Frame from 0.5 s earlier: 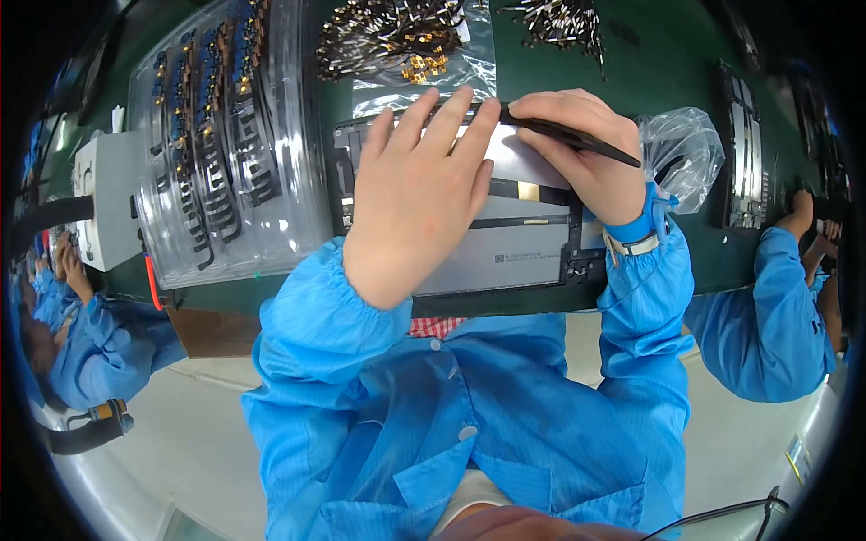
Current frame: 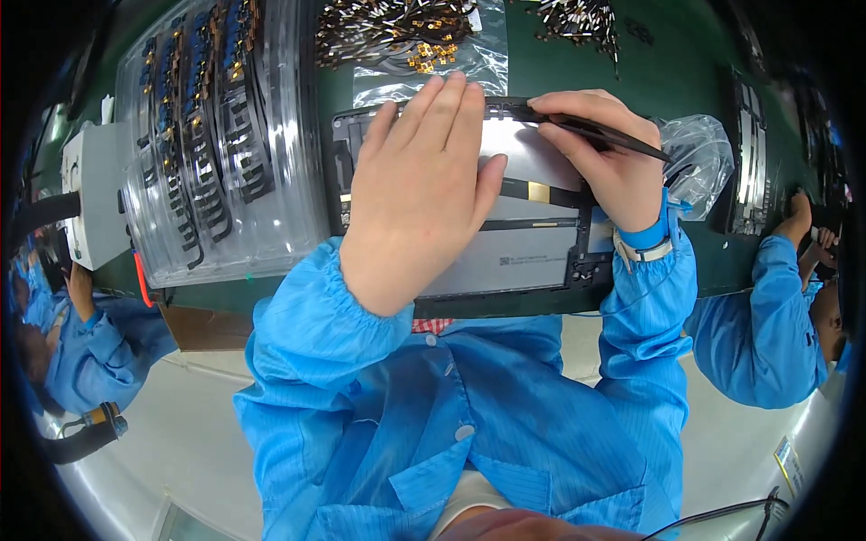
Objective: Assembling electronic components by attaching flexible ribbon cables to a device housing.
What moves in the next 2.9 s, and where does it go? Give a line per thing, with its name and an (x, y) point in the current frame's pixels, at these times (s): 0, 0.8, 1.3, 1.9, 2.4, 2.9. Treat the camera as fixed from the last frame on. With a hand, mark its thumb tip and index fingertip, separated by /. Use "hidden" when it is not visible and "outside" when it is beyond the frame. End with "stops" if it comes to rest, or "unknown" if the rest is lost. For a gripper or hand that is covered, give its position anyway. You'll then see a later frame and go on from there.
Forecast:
black tweezers: (599, 133) (689, 408) (622, 444) (548, 370) (532, 395) (453, 424)
black and gold flexible ribbon cable: hidden hidden hidden (438, 324) (473, 336) (410, 359)
left hand: (486, 158)/(474, 89) (150, 90)/(148, 64) (115, 100)/(110, 86) (399, 402)/(414, 412) (425, 368)/(453, 391) (370, 394)/(375, 400)
right hand: (543, 134)/(542, 107) (667, 395)/(660, 369) (597, 433)/(593, 410) (446, 366)/(433, 335) (461, 363)/(467, 354) (409, 376)/(408, 378)

